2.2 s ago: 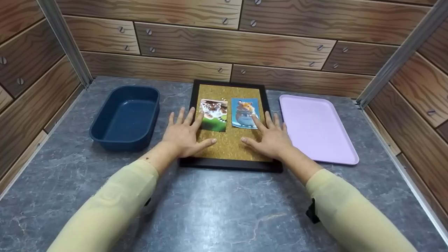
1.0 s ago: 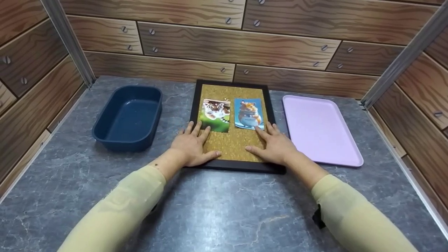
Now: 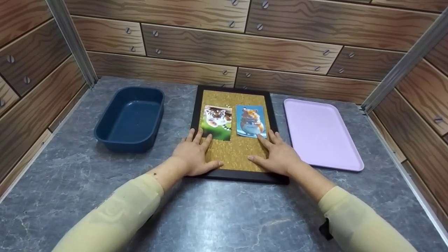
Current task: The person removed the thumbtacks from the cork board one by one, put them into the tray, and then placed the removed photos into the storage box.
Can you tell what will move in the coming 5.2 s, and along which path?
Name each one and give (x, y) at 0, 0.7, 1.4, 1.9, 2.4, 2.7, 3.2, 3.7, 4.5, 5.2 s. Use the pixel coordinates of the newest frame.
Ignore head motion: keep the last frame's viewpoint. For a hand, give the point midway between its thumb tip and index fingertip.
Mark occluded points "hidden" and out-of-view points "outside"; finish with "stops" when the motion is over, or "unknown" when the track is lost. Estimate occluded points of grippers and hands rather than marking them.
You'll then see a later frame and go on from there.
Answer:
black-framed cork board: (234, 130) (234, 134) (234, 136) (234, 139) (235, 141) (235, 143) (236, 146) (236, 149) (236, 152) (236, 154)

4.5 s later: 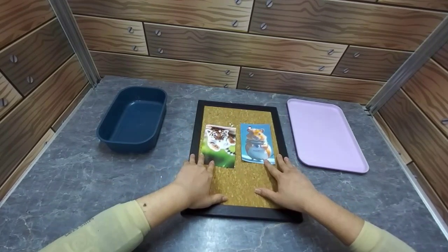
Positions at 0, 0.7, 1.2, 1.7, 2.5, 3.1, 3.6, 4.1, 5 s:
left hand: (227, 181) (228, 183) (228, 181) (247, 174) (257, 177) unknown

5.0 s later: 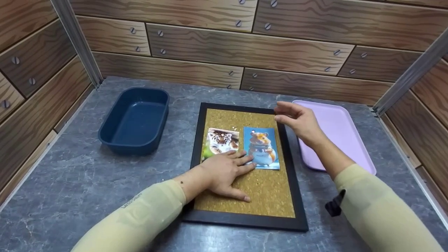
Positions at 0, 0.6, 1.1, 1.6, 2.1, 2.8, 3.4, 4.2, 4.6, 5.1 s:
right hand: (280, 115) (269, 119) (265, 126) (261, 128) (259, 131) (258, 133) stops

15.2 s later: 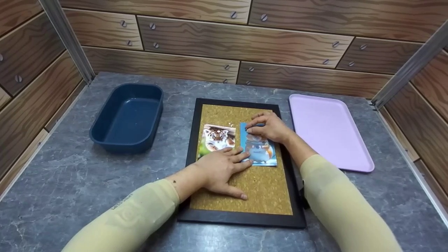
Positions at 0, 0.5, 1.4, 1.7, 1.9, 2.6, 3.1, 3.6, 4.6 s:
small metal thumbtack: (246, 130) (246, 130) (247, 129) (248, 129) (249, 129) (252, 120) (258, 118) (269, 115) (294, 114)
right hand: (254, 132) (254, 133) (255, 132) (256, 130) (257, 129) (260, 124) (266, 123) (276, 120) (301, 119)

